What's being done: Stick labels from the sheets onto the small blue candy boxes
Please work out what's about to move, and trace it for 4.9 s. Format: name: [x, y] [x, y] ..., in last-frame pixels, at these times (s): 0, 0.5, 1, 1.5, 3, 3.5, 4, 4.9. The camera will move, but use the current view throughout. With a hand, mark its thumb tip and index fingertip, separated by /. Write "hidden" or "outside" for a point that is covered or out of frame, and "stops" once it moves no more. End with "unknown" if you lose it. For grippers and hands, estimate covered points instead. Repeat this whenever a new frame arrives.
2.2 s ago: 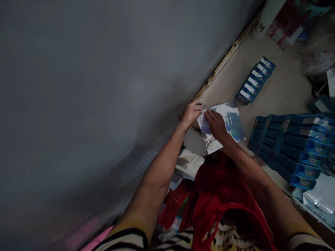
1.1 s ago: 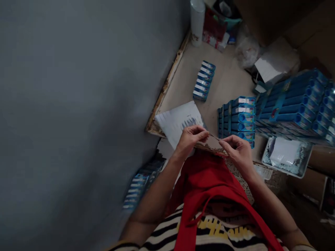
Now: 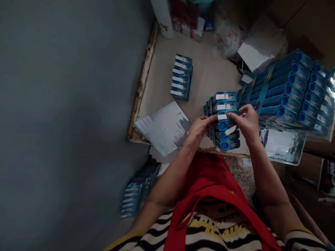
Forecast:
holographic label sheet: [163, 128] [163, 128] [163, 128] [163, 128] [167, 138] [158, 127] stops
small label strip: [231, 130] [234, 135] [223, 129] [223, 127] stops
small label strip: hidden hidden hidden hidden hidden [163, 138] [200, 151] [225, 137]
left hand: [220, 115]/[211, 122] [229, 135]/[222, 132] [221, 129]/[212, 134] [221, 125]/[214, 130] [141, 127]/[144, 130] [147, 123]/[155, 121] [195, 149]/[193, 151] [218, 135]/[212, 137]
right hand: [227, 112]/[239, 113] [235, 108]/[244, 116] [230, 123]/[241, 118] [229, 121]/[241, 119] [155, 131]/[149, 127] [171, 141]/[176, 142] [209, 152]/[210, 154] [230, 133]/[242, 134]

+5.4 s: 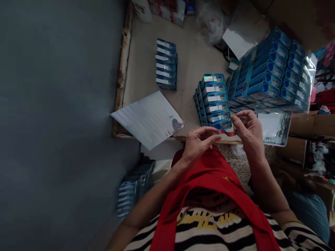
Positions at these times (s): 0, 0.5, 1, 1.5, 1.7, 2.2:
small label strip: [226, 132] [217, 133] [218, 133] [218, 128] [219, 129] [226, 127]
left hand: [221, 136]/[217, 133] [209, 131]/[204, 131] [213, 134]/[209, 140] [212, 128]/[209, 135] [214, 127]/[209, 133] [177, 112]/[173, 110]
right hand: [230, 115]/[237, 117] [224, 133]/[234, 124] [222, 130]/[231, 125] [223, 123]/[228, 119] [222, 122]/[232, 119] unknown

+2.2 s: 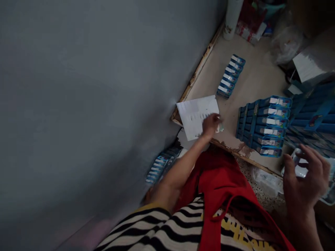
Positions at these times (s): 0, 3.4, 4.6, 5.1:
holographic label sheet: [199, 116] [209, 119] stops
pack of blue candy boxes: [271, 125] hidden [235, 67] [235, 67]

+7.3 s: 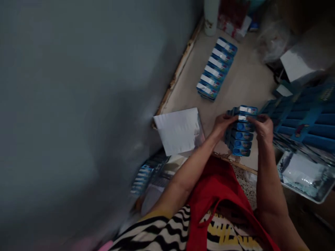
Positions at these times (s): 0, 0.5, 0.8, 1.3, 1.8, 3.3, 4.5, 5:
holographic label sheet: [179, 130] [177, 133] [173, 141] [176, 144] [167, 133] [179, 131] stops
small label strip: hidden hidden hidden hidden [208, 142] [240, 127] stops
small label strip: hidden hidden hidden hidden [208, 156] [251, 142] [238, 136] [239, 136]
left hand: [239, 116]/[233, 119] [180, 119]/[176, 110] [181, 120]/[183, 117] [180, 120]/[181, 121] [191, 122]/[195, 122] unknown
right hand: [247, 115]/[256, 116] [221, 128]/[222, 120] [195, 123]/[190, 116] [190, 130]/[187, 126] [206, 142]/[210, 144] [256, 125]/[262, 131] [244, 134]/[252, 134] [247, 135]/[255, 131]

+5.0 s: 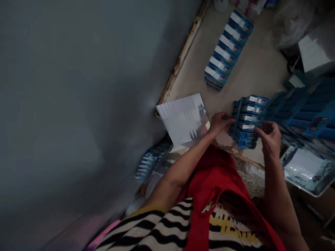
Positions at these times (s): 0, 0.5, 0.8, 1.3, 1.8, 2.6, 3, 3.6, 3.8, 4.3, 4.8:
holographic label sheet: [184, 119] [190, 124] [187, 128] [183, 129] [185, 132] [196, 130] [193, 124] [187, 115] stops
small label strip: hidden hidden hidden hidden hidden hidden [212, 107] [221, 131] [239, 140] [242, 136] [246, 137]
small label strip: hidden hidden hidden hidden hidden hidden hidden [226, 149] [245, 153] [252, 151] [258, 150]
left hand: [232, 117]/[227, 116] [193, 103]/[193, 104] [194, 106]/[193, 109] [189, 108]/[189, 112] [193, 108]/[193, 110] [200, 104]/[199, 108] unknown
right hand: [256, 127]/[264, 124] [210, 117]/[206, 108] [198, 106]/[194, 99] [198, 120]/[200, 115] [198, 113]/[197, 104] [204, 122]/[204, 124] [219, 109]/[222, 113] [225, 134]/[228, 136] [246, 139]/[245, 140] [249, 135]/[248, 138] [258, 136]/[263, 141]

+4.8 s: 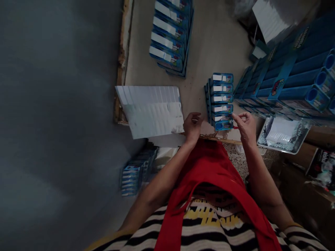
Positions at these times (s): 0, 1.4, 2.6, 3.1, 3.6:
pack of blue candy boxes: [222, 102] [222, 102] outside outside outside
small label strip: [235, 128] [218, 128] hidden hidden hidden
left hand: [206, 117]/[203, 117] [213, 128]/[209, 131] outside [134, 101]/[129, 95] [138, 112]/[122, 100]
right hand: [231, 113]/[238, 118] [223, 121]/[232, 118] unknown

